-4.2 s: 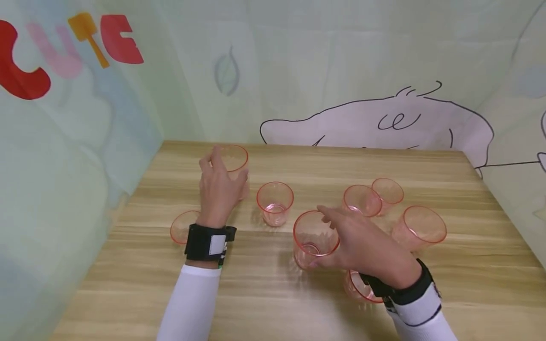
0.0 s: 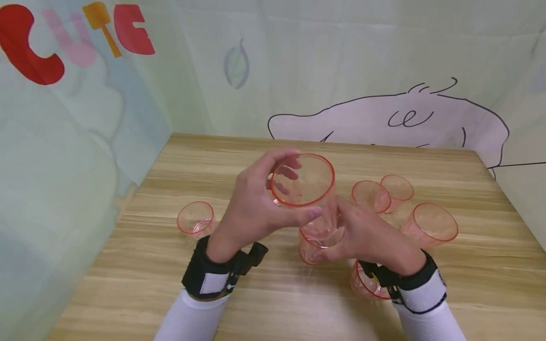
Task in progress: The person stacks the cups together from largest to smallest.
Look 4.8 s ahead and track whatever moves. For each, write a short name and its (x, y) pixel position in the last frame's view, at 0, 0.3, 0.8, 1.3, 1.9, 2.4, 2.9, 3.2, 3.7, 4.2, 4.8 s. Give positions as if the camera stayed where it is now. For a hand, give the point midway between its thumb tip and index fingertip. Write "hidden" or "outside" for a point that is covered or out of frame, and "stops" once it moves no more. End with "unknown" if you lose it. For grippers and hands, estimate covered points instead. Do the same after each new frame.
pink transparent plastic cup: (308, 194) (317, 205) (322, 215) (325, 218) stops
left hand: (298, 184) (310, 197) (318, 209) (320, 213) (321, 215) (316, 211) (303, 199) (295, 184) (289, 169) (287, 172) (283, 177)
right hand: (308, 238) (307, 243) (304, 235) (306, 238) (308, 228) (314, 225) (315, 226) (317, 226) stops

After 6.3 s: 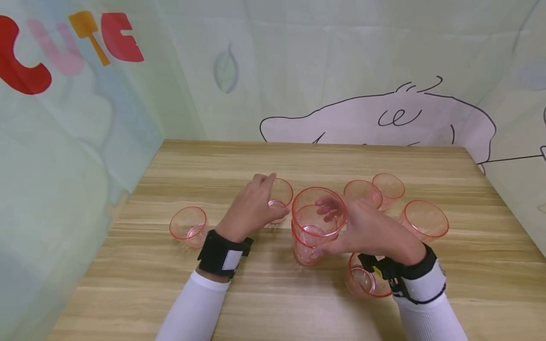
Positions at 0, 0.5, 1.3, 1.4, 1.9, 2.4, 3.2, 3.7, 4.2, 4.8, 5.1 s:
pink transparent plastic cup: (276, 200) (277, 194) (276, 187) (276, 185) (274, 177) (276, 170) (276, 166) (284, 171) (289, 178) (298, 192) (303, 195)
left hand: (272, 191) (271, 187) (272, 182) (271, 181) (266, 172) (260, 161) (251, 157) (257, 161) (263, 164) (281, 177) (287, 180)

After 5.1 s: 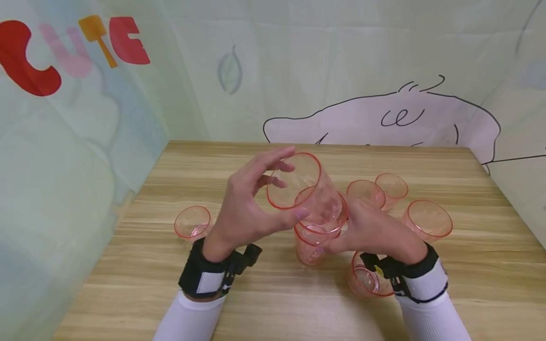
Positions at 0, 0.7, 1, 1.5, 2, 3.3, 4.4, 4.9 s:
pink transparent plastic cup: (305, 190) (322, 201) (324, 202) stops
left hand: (289, 178) (315, 200) (317, 199) (320, 202) (320, 206) (316, 212) (316, 217) (316, 217)
right hand: (313, 231) (306, 227) (308, 226) (309, 225) (316, 229) (347, 201) (356, 195) (354, 197)

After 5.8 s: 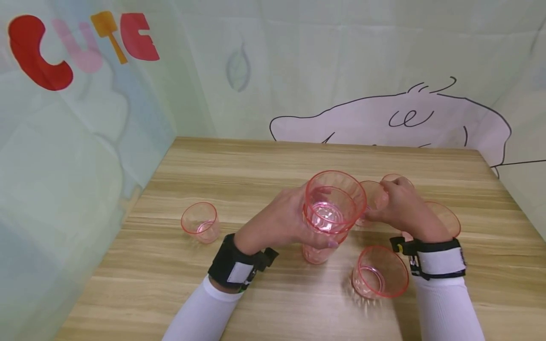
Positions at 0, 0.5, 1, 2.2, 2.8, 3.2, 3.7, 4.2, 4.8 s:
pink transparent plastic cup: (369, 202) (367, 201) (368, 193) (379, 182) (382, 179) (387, 175) (394, 169) (405, 164) (411, 165)
right hand: (359, 199) (358, 197) (358, 191) (365, 179) (369, 176) (374, 174) (384, 168) (400, 162) (416, 164)

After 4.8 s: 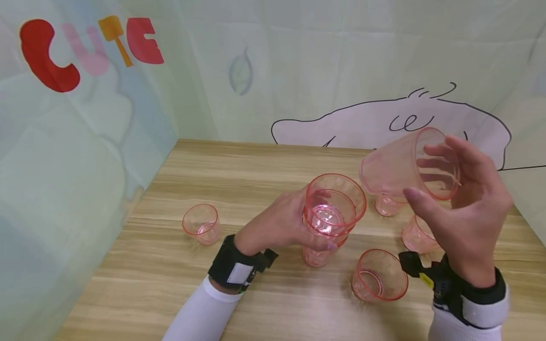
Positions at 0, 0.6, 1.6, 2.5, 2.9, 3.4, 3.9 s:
pink transparent plastic cup: (409, 167) (406, 171) (366, 189) (339, 191) stops
right hand: (415, 167) (409, 172) (368, 190) (337, 194) (339, 197) (337, 194) (337, 201)

